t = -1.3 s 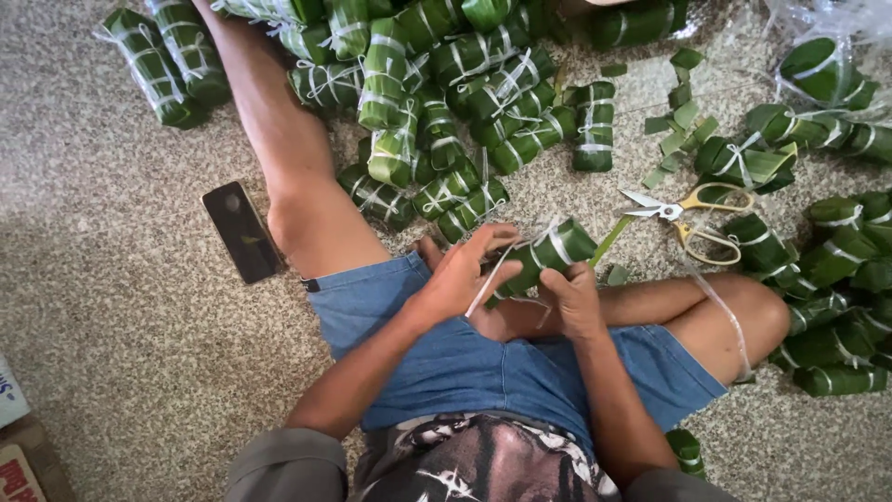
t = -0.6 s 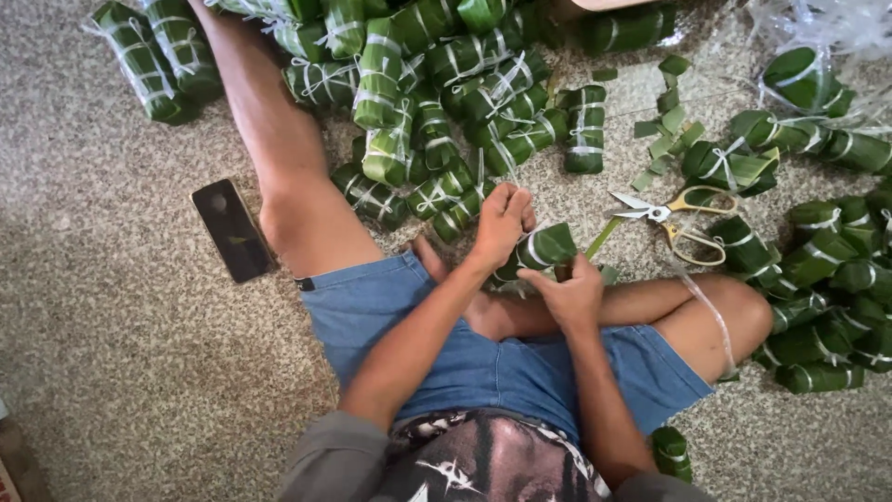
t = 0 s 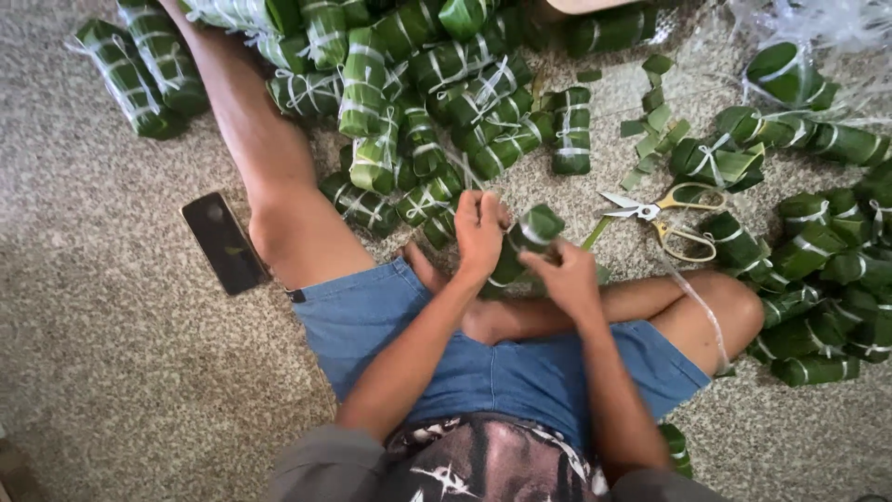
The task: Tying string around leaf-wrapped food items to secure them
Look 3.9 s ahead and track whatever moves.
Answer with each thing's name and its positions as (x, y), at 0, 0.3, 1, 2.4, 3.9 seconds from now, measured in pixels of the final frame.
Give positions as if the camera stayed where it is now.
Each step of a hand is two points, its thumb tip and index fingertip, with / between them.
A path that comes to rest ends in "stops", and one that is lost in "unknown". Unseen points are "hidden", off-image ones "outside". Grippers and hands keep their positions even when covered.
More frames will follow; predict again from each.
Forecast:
white plastic tying string: (505, 231) (520, 236) (521, 237) (520, 238) (535, 247)
left hand: (490, 193)/(496, 203) (521, 228)/(522, 227) (521, 242)/(523, 239) (523, 242)/(516, 248) (525, 241)/(527, 238)
right hand: (517, 255)/(539, 266) (520, 242)/(534, 266) (524, 242)/(536, 255) (521, 239)/(513, 240) (541, 253)/(539, 261)

